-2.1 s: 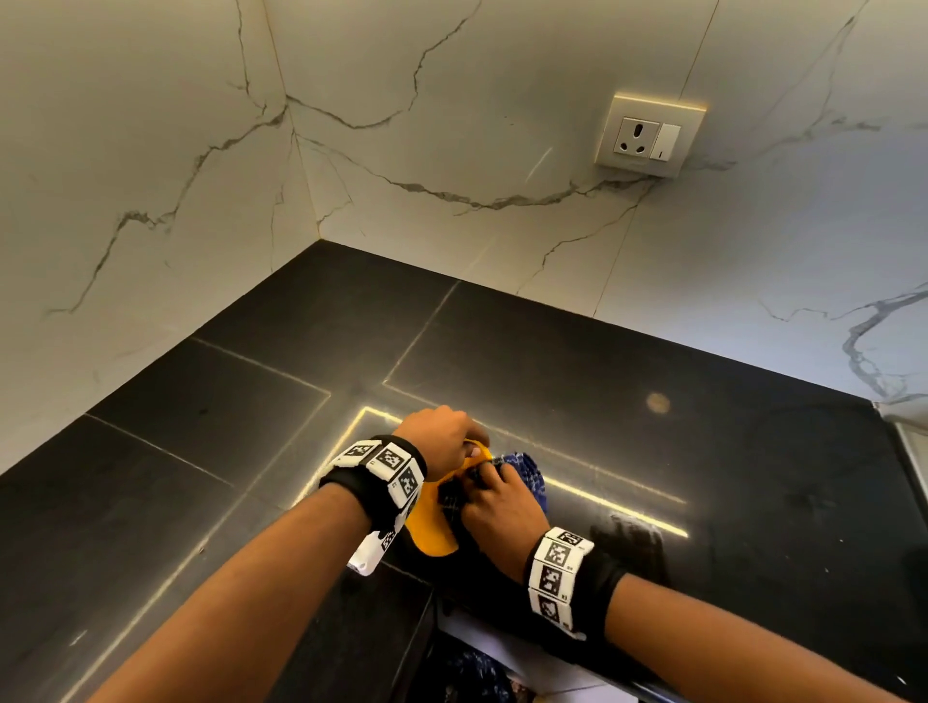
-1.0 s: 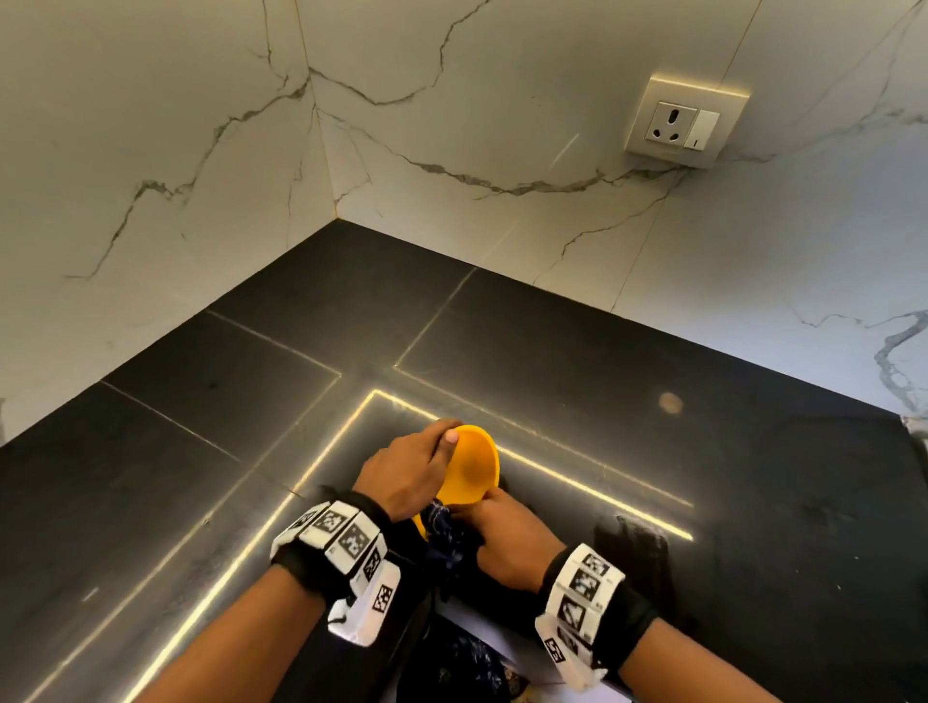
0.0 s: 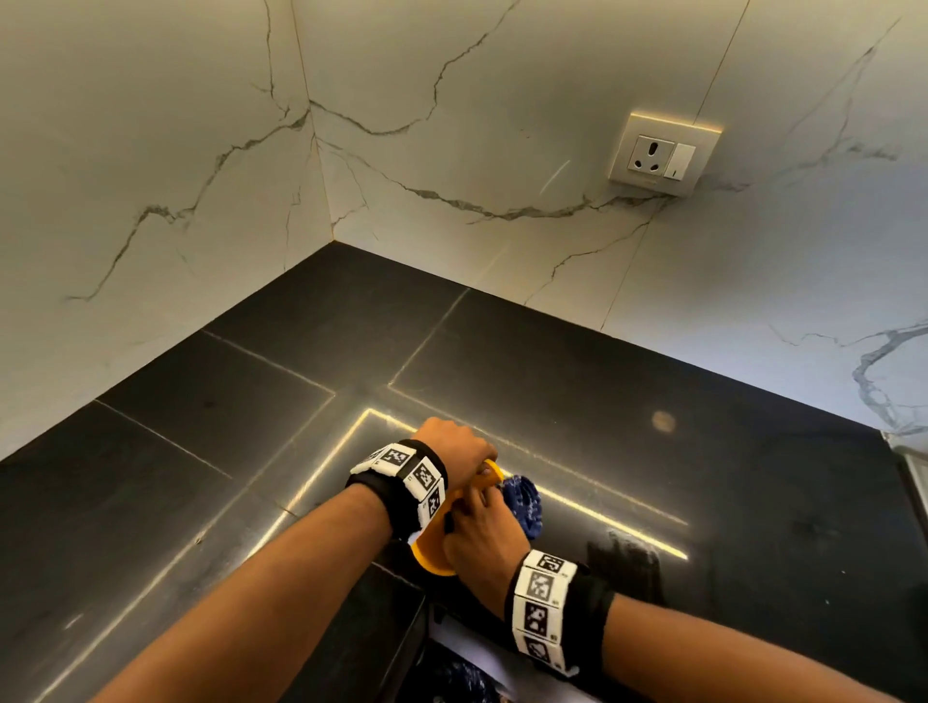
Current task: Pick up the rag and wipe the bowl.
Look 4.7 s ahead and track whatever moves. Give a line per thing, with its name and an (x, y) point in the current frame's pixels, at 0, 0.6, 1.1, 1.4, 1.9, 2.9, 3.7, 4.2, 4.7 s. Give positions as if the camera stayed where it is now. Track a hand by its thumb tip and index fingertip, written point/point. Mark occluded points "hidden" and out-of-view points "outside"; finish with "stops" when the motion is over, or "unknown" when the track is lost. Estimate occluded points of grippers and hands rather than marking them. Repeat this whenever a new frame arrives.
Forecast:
yellow bowl: (442, 526) (475, 489) (464, 492) (475, 482) (472, 505) (480, 502) (487, 485) (485, 503) (492, 510)
blue checked rag: (518, 506) (456, 547) (526, 489) (460, 531) (462, 495) (476, 513) (462, 496) (474, 512) (495, 557)
left hand: (483, 460)/(481, 455) (446, 475)/(457, 452) (465, 444)/(469, 431) (470, 442)/(473, 436) (449, 444)/(466, 462) (476, 443)/(485, 444) (448, 447)/(469, 448) (470, 442)/(481, 450) (467, 464)/(479, 458)
right hand: (460, 561)/(462, 542) (484, 572)/(461, 550) (491, 535)/(499, 548) (492, 534)/(491, 539) (485, 507)/(476, 501) (484, 526)/(477, 525) (472, 509)/(454, 499) (482, 505)/(489, 508) (463, 505)/(457, 507)

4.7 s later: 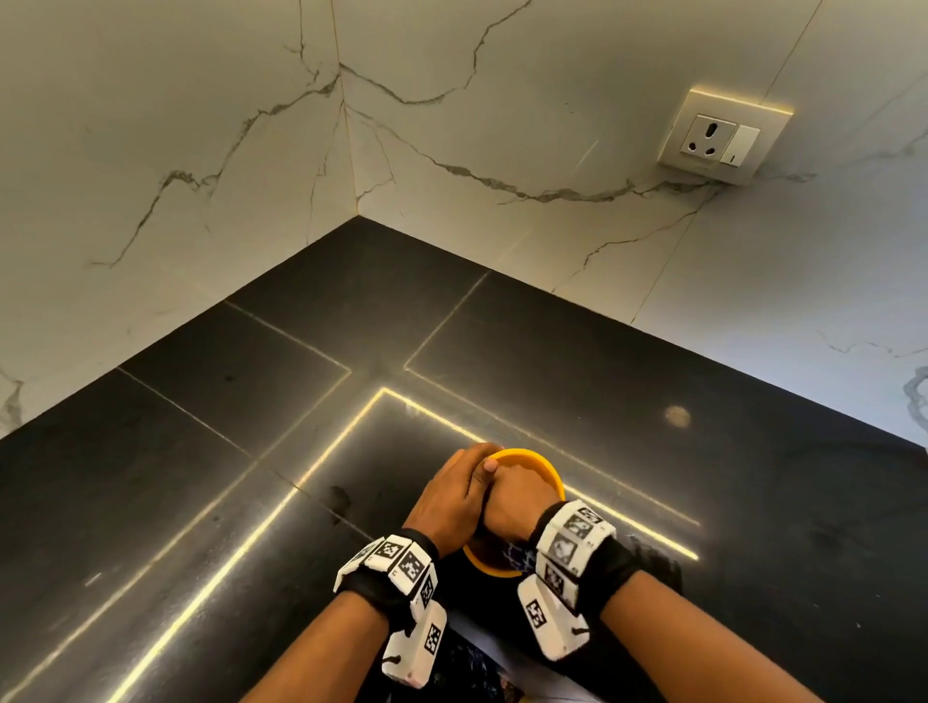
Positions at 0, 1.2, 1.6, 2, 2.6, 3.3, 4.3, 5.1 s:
yellow bowl: (515, 507) (491, 482) (464, 477) (452, 484) (459, 523) (429, 531) (419, 533) (432, 494)
blue checked rag: (515, 554) (499, 561) (469, 584) (542, 512) (478, 476) (444, 482) (423, 483) (486, 491)
left hand: (493, 459)/(502, 452) (458, 485)/(452, 462) (423, 456)/(455, 463) (424, 414)/(453, 455) (449, 458)/(468, 484) (418, 452)/(442, 467) (379, 465)/(404, 496) (384, 462)/(393, 511)
right hand: (484, 499)/(477, 500) (522, 585)/(513, 528) (478, 628)/(469, 573) (541, 510)/(537, 474) (498, 507)/(462, 452) (463, 508)/(434, 449) (453, 519)/(414, 465) (472, 481)/(465, 471)

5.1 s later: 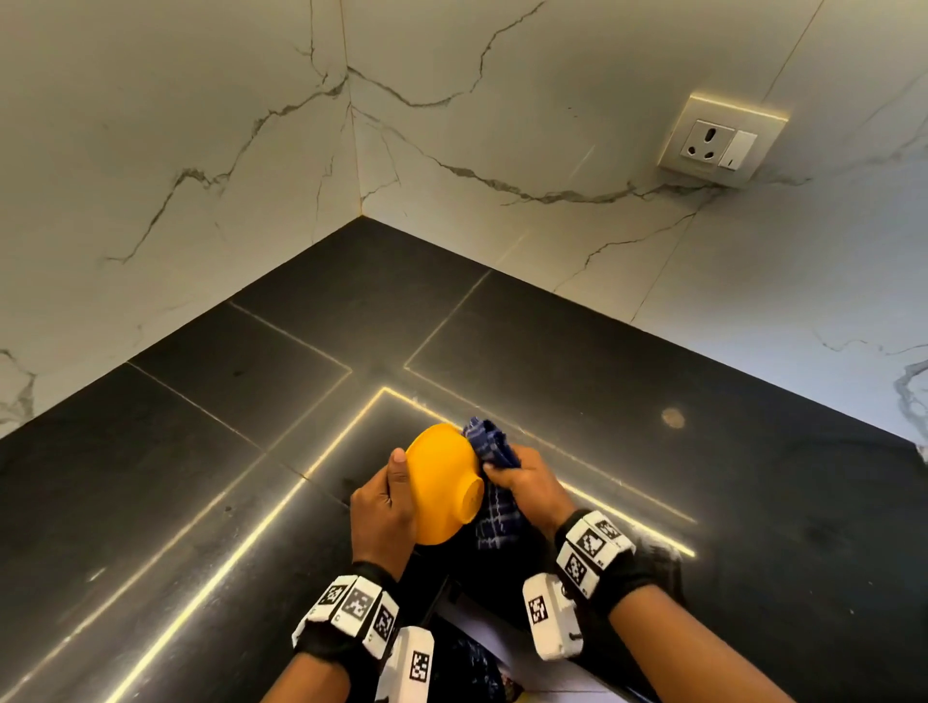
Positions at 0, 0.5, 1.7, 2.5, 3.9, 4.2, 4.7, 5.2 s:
yellow bowl: (442, 483) (427, 484) (390, 454) (402, 519) (388, 486) (401, 488) (416, 499) (402, 493)
blue checked rag: (493, 481) (483, 472) (395, 482) (344, 503) (390, 476) (396, 463) (407, 478) (427, 477)
left hand: (396, 451)/(404, 499) (367, 448)/(396, 470) (327, 470)/(384, 471) (313, 471)/(373, 462) (337, 481)/(364, 496) (340, 480)/(362, 496) stops
right hand: (480, 471)/(473, 462) (469, 478)/(458, 466) (389, 524)/(362, 500) (363, 501)/(359, 495) (406, 479)/(393, 472) (419, 470)/(394, 459) (442, 473)/(393, 464) (430, 470)/(430, 466)

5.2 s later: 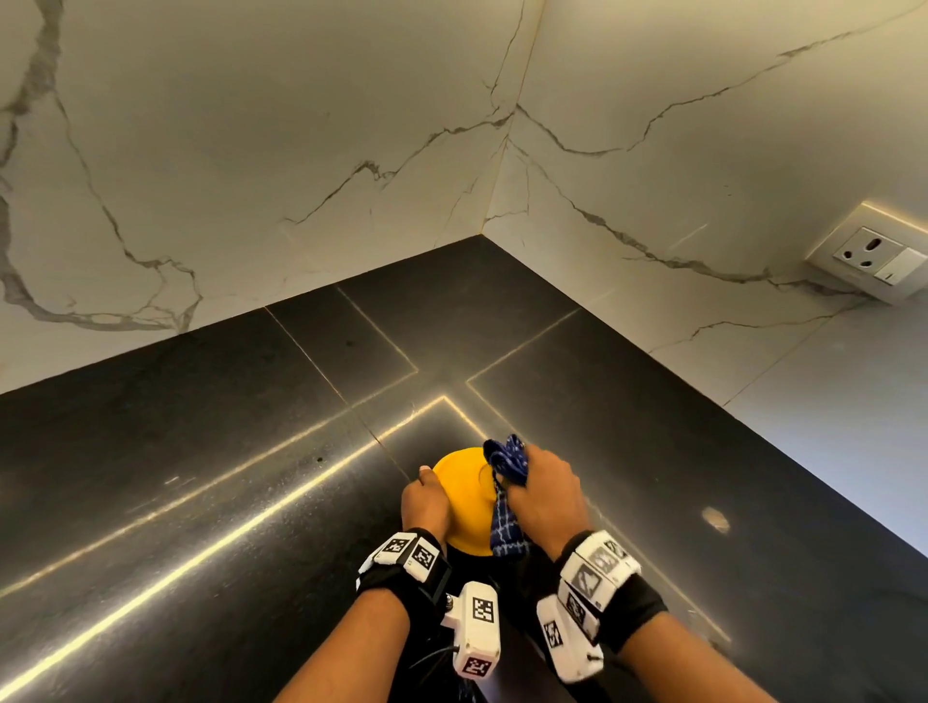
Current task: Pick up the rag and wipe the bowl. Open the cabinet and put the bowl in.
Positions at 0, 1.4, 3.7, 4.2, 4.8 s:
yellow bowl: (468, 499) (472, 483) outside outside outside
blue checked rag: (508, 490) (500, 521) hidden hidden hidden
left hand: (424, 468)/(433, 491) (416, 462)/(427, 482) outside outside outside
right hand: (512, 485)/(513, 480) (503, 536)/(498, 531) outside outside outside

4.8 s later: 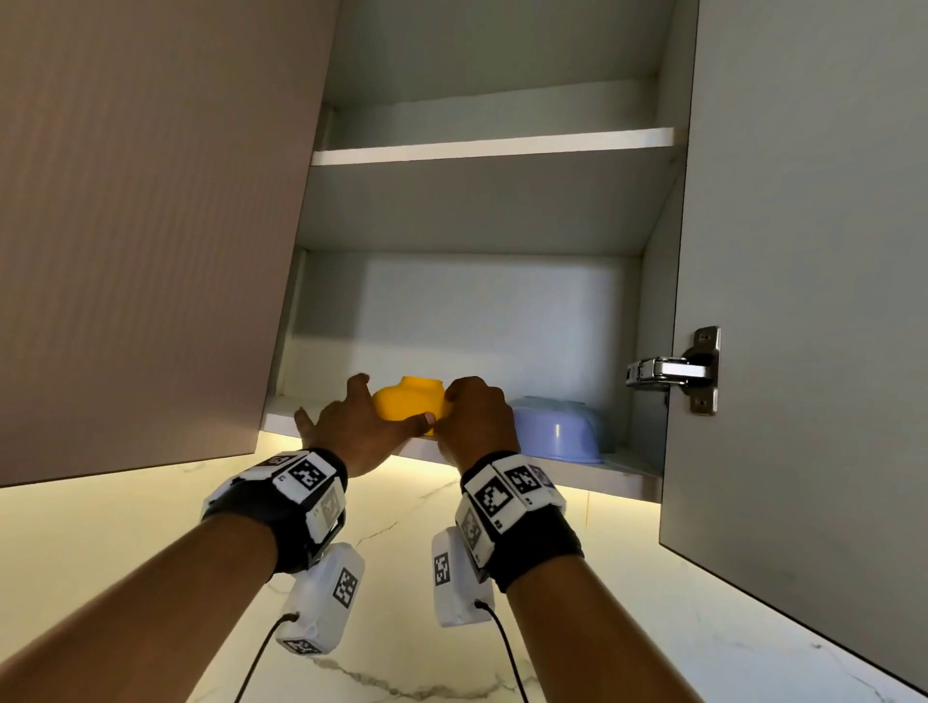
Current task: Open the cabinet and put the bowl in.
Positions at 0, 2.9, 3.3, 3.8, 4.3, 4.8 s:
brown cabinet door: (809, 312) (677, 215) (484, 227) (424, 234) (456, 246) (507, 273)

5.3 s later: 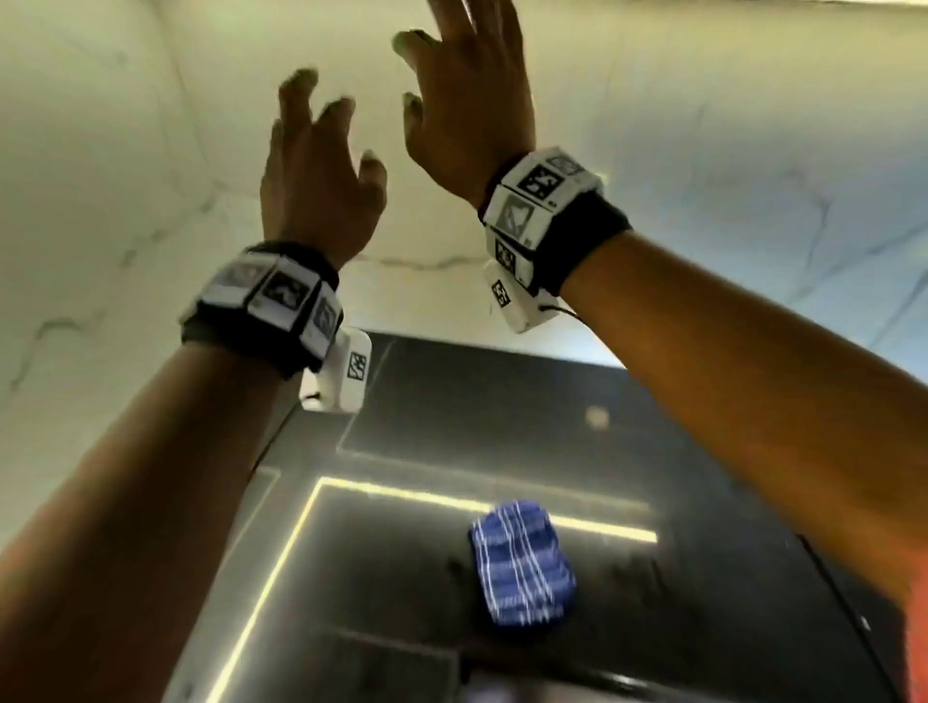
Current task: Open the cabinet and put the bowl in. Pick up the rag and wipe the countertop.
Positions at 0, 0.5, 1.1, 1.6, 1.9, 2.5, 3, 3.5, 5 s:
blue checked rag: (521, 564) (526, 570) outside outside outside (882, 683) (903, 664) outside outside
left hand: (372, 153)/(347, 99) (512, 569)/(484, 578) (877, 648)/(878, 624) outside (739, 640)/(732, 641) (762, 643)/(730, 625) (759, 640)/(701, 584) (736, 637)/(700, 585) (745, 642)/(700, 587)
right hand: (421, 111)/(410, 61) (566, 661)/(553, 633) (912, 683)/(861, 628) outside outside (774, 697)/(767, 631) (804, 645)/(819, 601) (868, 631)/(887, 600) (877, 653)/(883, 597)

